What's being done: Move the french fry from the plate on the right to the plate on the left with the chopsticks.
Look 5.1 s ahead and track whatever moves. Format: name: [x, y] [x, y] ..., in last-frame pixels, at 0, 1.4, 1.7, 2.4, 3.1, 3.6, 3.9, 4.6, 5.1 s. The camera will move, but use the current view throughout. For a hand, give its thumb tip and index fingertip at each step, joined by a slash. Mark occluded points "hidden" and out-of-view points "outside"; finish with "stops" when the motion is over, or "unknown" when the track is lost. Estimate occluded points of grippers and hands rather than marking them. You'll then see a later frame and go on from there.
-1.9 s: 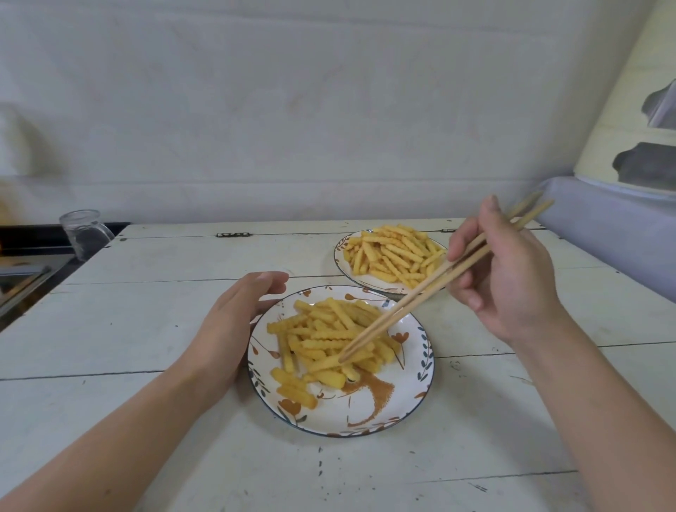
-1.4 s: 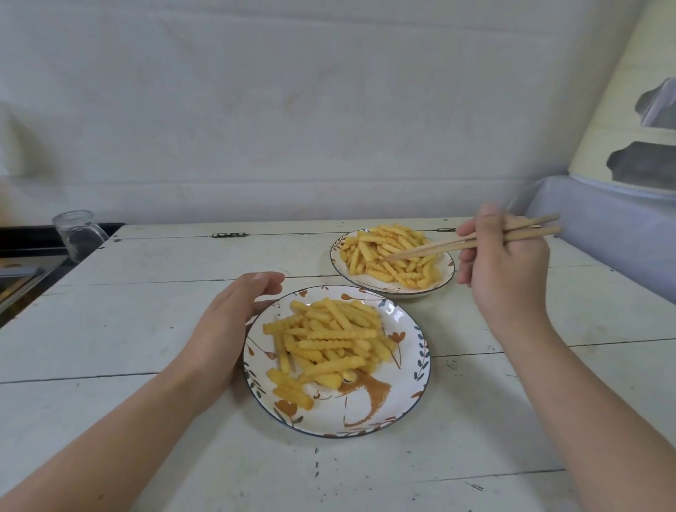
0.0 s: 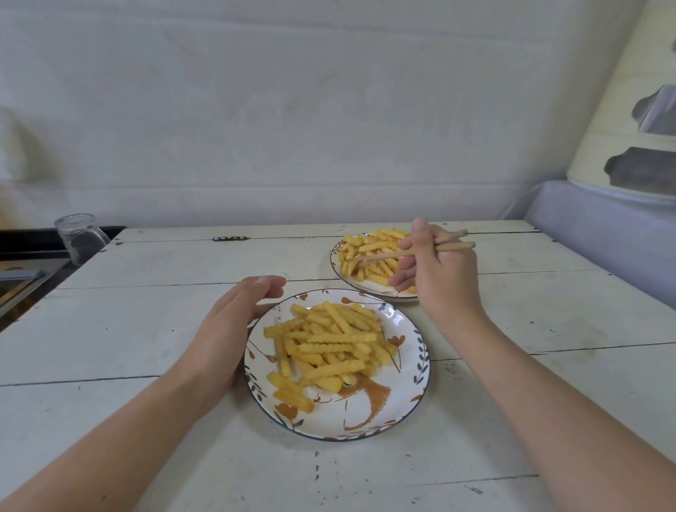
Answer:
wooden chopsticks: [417, 250] [451, 243] [414, 253] [448, 271] [413, 256] [423, 253] [426, 257] [448, 276] [476, 244]
crinkle-cut french fry: [354, 264] [360, 397] stops
crinkle-cut french fry: hidden hidden [353, 265] [359, 407] stops
crinkle-cut french fry: hidden hidden hidden hidden [360, 274] [359, 280] [364, 282] [354, 405] [354, 405]
right hand: [420, 220]/[401, 249] [472, 213]/[446, 239] [424, 226]/[405, 252] [470, 217]/[468, 244] [419, 226]/[408, 257] [434, 215]/[414, 249] [438, 222]/[419, 252] [471, 213]/[465, 248] [501, 197]/[464, 238]

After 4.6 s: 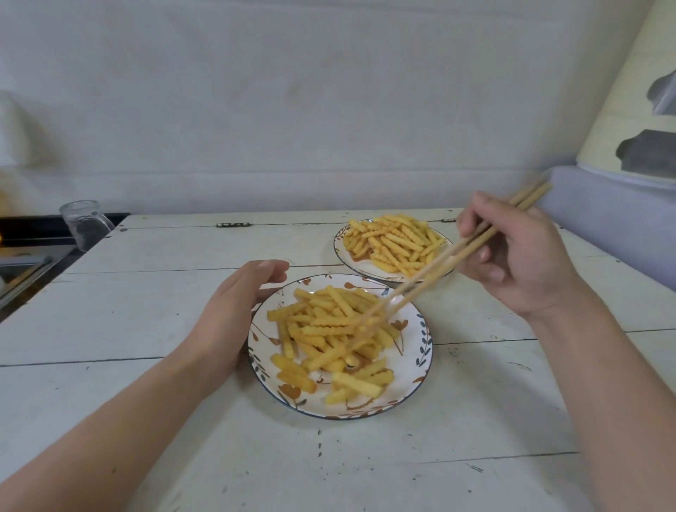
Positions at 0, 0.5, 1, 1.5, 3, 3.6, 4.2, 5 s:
wooden chopsticks: [452, 259] [481, 227] [470, 235] [453, 276] [435, 242] [481, 225] [442, 233] [433, 234]
crinkle-cut french fry: hidden [395, 262] [350, 270] [367, 366] [370, 372] stops
crinkle-cut french fry: hidden hidden hidden hidden [305, 281] [289, 357] stops
left hand: [271, 265]/[293, 268] [271, 264]/[294, 265] [268, 266]/[293, 267] [274, 264]/[294, 268] [260, 255]/[290, 267] [259, 257]/[294, 269] [259, 258]/[294, 267] [269, 256]/[296, 269]
right hand: [477, 194]/[470, 230] [508, 178]/[470, 221] [534, 171]/[490, 219] [489, 185]/[481, 235] [507, 176]/[464, 225] [505, 183]/[475, 215] [454, 200]/[432, 229] [473, 187]/[451, 222]

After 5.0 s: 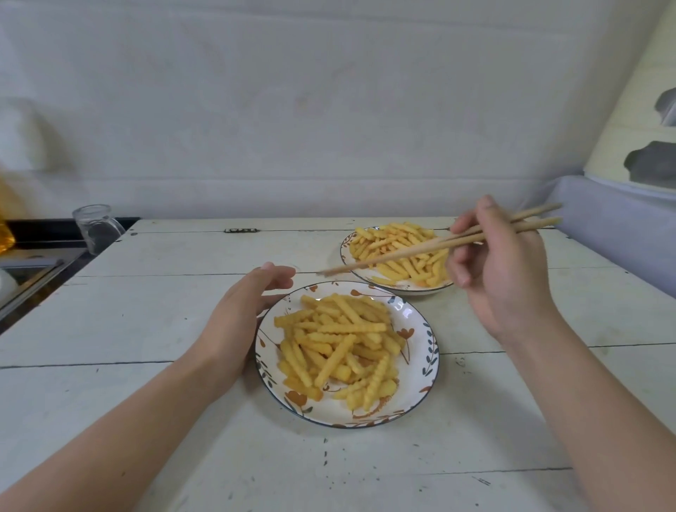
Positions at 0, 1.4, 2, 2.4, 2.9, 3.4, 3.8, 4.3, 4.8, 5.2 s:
wooden chopsticks: [440, 244] [443, 244] [464, 250] [412, 273] [487, 238] [463, 251] [395, 269] [485, 235] [459, 250] [459, 243]
crinkle-cut french fry: [383, 281] [383, 281] [383, 281] [299, 345] [280, 373] stops
crinkle-cut french fry: hidden hidden hidden hidden [389, 272] [385, 279] [280, 313] [274, 335] stops
crinkle-cut french fry: hidden hidden hidden hidden hidden hidden hidden hidden [395, 268] [351, 267]
left hand: [277, 263]/[303, 276] [272, 265]/[301, 273] [268, 266]/[302, 276] [268, 265]/[302, 275] [270, 266]/[302, 275] [271, 265]/[303, 275] [257, 258]/[297, 274] stops
right hand: [481, 198]/[458, 233] [482, 195]/[463, 232] [491, 211]/[461, 244] [468, 203]/[432, 253] [513, 200]/[485, 232] [487, 207]/[460, 242] [451, 211]/[405, 259] [515, 199]/[480, 230] [473, 213]/[448, 246] [505, 196]/[461, 234]

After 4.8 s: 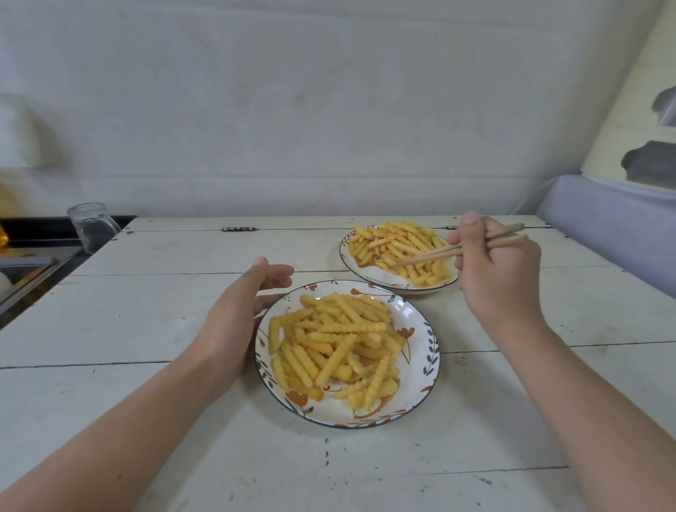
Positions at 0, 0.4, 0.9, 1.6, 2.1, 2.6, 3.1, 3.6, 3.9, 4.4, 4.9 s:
wooden chopsticks: [459, 249] [460, 242] [487, 239] [449, 238] [478, 238] [471, 246] [421, 257] [520, 233] [500, 237] [498, 240] [457, 243]
crinkle-cut french fry: [395, 267] [351, 266] [333, 292] stops
crinkle-cut french fry: hidden [381, 274] [381, 274] [334, 263] [285, 320] [285, 320] [285, 320] hidden hidden hidden hidden
crinkle-cut french fry: hidden hidden hidden hidden hidden [408, 274] [305, 299] [290, 317] stops
crinkle-cut french fry: hidden hidden hidden hidden hidden hidden hidden hidden hidden [417, 265] [312, 272]
right hand: [474, 212]/[449, 245] [507, 195]/[463, 233] [521, 197]/[483, 234] [496, 197]/[462, 233] [509, 197]/[475, 231] [485, 208]/[461, 246] [467, 208]/[439, 249] [560, 183]/[511, 227] [521, 192]/[484, 235] [532, 200]/[492, 235] [504, 201]/[484, 233]

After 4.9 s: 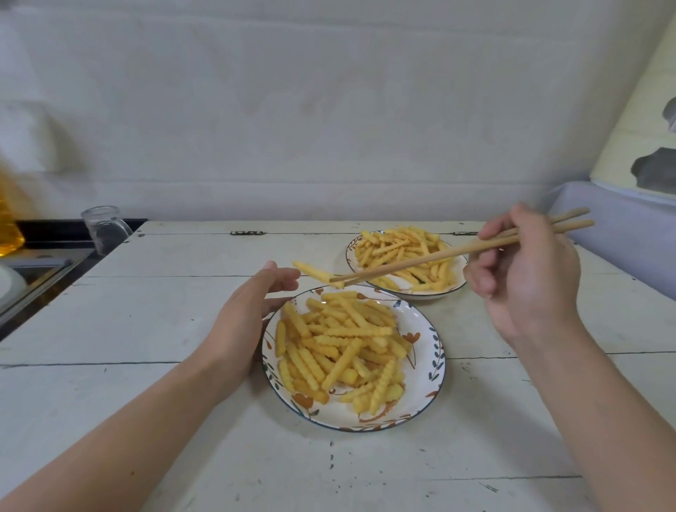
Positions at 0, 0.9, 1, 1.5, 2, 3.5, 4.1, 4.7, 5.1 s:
wooden chopsticks: [463, 249] [476, 250] [465, 255] [469, 252] [474, 250] [473, 257] [508, 256] [483, 250] [483, 254]
crinkle-cut french fry: [319, 276] [328, 319] stops
crinkle-cut french fry: hidden [388, 279] [388, 279] [346, 287] [308, 317] stops
left hand: [272, 261]/[307, 277] [270, 263]/[304, 276] [271, 264]/[303, 275] [270, 263]/[302, 275] [271, 263]/[304, 275] [272, 263]/[306, 275] [273, 263]/[306, 275] [259, 261]/[285, 272] [269, 266]/[294, 271]
right hand: [510, 208]/[490, 239] [501, 215]/[471, 245] [486, 218]/[457, 250] [529, 193]/[486, 239] [506, 207]/[470, 243] [502, 223]/[479, 246] [555, 196]/[530, 235] [511, 207]/[481, 241] [512, 205]/[480, 248]

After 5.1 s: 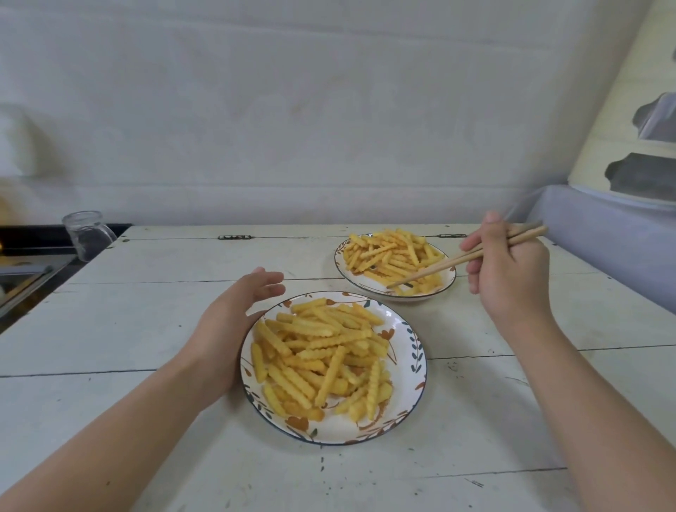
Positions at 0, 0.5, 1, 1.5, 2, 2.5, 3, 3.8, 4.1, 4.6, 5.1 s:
wooden chopsticks: [467, 257] [485, 253] [472, 246] [479, 252] [477, 251] [477, 252] [490, 248] [461, 254] [468, 253] [481, 251] [510, 240]
floral plate of fries: [334, 367] [329, 370] [324, 372] [324, 371] [319, 347] stops
crinkle-cut french fry: [399, 287] [372, 301] [362, 310] stops
crinkle-cut french fry: hidden hidden [398, 279] [399, 280] [364, 280] [353, 302] stops
crinkle-cut french fry: hidden hidden hidden hidden [387, 289] [387, 289] [391, 276] [376, 333] stops
crinkle-cut french fry: hidden hidden hidden hidden hidden hidden hidden [393, 274] [395, 277] [381, 277] [386, 332]
left hand: [258, 271]/[283, 275] [237, 305]/[250, 279] [245, 308]/[258, 281] [242, 320]/[263, 276] [238, 324]/[251, 283] [254, 284]/[271, 272] [251, 285]/[270, 276] [257, 283]/[272, 275] [253, 283]/[271, 275] [256, 284]/[272, 274] [264, 282]/[279, 271]
right hand: [493, 209]/[463, 250] [547, 193]/[508, 238] [508, 204]/[472, 239] [509, 207]/[472, 244] [543, 200]/[492, 239] [502, 203]/[471, 245] [540, 200]/[491, 239] [478, 218]/[453, 248] [483, 217]/[458, 244] [529, 205]/[488, 241] [546, 197]/[507, 234]

